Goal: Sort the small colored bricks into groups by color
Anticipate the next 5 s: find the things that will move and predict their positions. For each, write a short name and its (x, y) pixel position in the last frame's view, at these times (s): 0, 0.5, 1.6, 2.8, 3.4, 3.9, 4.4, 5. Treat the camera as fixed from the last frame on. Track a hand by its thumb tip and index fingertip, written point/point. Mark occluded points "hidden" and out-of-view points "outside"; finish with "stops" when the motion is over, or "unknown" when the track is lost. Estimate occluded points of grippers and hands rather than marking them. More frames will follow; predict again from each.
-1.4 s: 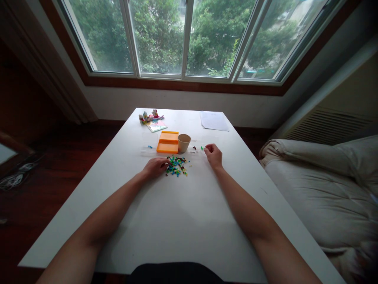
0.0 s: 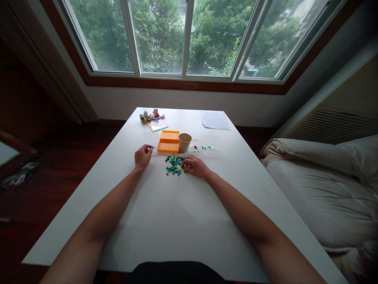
small dark brown brick: hidden hidden hidden (172, 173) (196, 147) stops
left hand: (152, 148)/(152, 148) (146, 147)/(146, 147) (163, 158)/(163, 157) (167, 162)/(168, 162) stops
right hand: (185, 167)/(183, 167) (175, 170)/(174, 171) (168, 180)/(169, 181) (173, 177)/(173, 178) (198, 146)/(198, 146) (186, 160)/(183, 159) (180, 172)/(177, 172) (180, 170)/(179, 168)

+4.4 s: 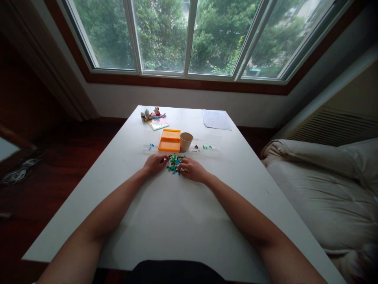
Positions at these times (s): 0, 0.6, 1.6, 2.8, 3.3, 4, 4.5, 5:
small black brick: hidden hidden (184, 159) (195, 147) stops
right hand: (181, 171)/(178, 171) (181, 169)/(180, 168) (185, 160)/(184, 160) (195, 154)/(192, 154) (193, 160)/(191, 160) stops

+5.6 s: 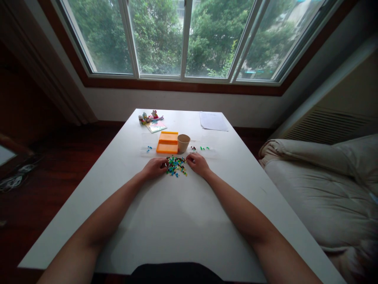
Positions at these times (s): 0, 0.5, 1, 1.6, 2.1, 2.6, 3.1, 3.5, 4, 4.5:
small pale blue brick: hidden (166, 164) (149, 150) (142, 148) (142, 149) (142, 149) hidden hidden hidden hidden
small green brick: hidden hidden hidden (184, 163) (184, 163) (192, 153) (207, 147) hidden hidden hidden
left hand: (167, 168)/(168, 167) (168, 166)/(168, 166) (153, 150)/(153, 150) (144, 147)/(143, 147) (144, 147)/(144, 147) (144, 148)/(145, 148) (147, 149)/(149, 149) stops
right hand: (188, 160)/(187, 161) (188, 160)/(187, 161) (183, 169)/(182, 168) (184, 166)/(183, 166) (185, 165)/(185, 164) (193, 154)/(193, 153) (208, 145)/(208, 144) (195, 151)/(192, 150) (190, 151)/(190, 153) (191, 151)/(191, 152)

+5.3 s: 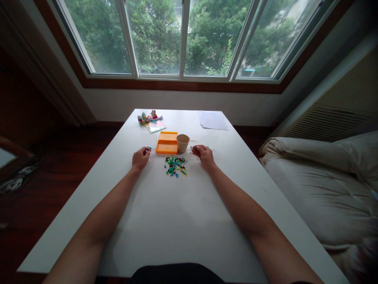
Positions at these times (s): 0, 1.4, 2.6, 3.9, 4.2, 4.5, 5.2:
left hand: (149, 152)/(150, 151) (154, 154)/(155, 154) (173, 166)/(177, 158) (169, 162)/(179, 157) (169, 160)/(177, 157) (163, 159)/(166, 158) (163, 160)/(164, 159)
right hand: (197, 146)/(195, 147) (190, 155)/(188, 154) (187, 159)/(182, 157) (191, 156)/(187, 155) stops

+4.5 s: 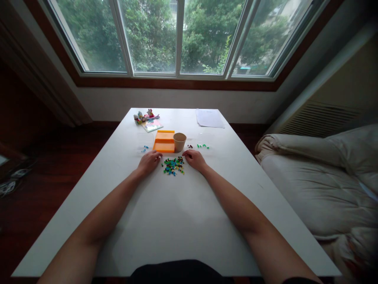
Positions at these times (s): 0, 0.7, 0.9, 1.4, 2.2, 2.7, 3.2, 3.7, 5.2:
small light blue brick: (161, 156) (159, 156) (159, 157) (157, 156) (142, 148) (142, 147) hidden hidden (141, 146)
small green brick: hidden hidden hidden hidden hidden hidden hidden (162, 172) (198, 146)
left hand: (160, 158)/(163, 157) (160, 159)/(161, 158) (159, 159)/(160, 159) (157, 158)/(158, 158) (144, 147)/(145, 146) (141, 147)/(143, 145) (144, 147)/(146, 147) (148, 149)/(150, 149) (160, 159)/(162, 160)
right hand: (187, 156)/(183, 156) (186, 156)/(182, 156) (186, 156)/(182, 156) (187, 156)/(182, 156) (187, 156)/(182, 156) (184, 156)/(181, 156) (162, 175)/(161, 166) (162, 180)/(162, 180) (202, 146)/(199, 146)

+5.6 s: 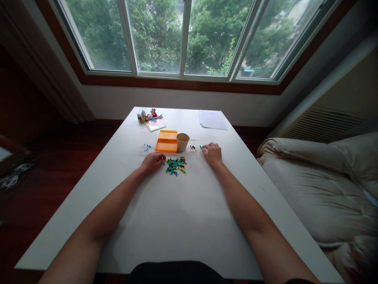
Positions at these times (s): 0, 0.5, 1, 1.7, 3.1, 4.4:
right hand: (204, 149)/(203, 148) (202, 151)/(203, 150) (202, 151)/(202, 151) (202, 152)/(202, 151) (199, 147)/(197, 147) (188, 161)/(184, 160)

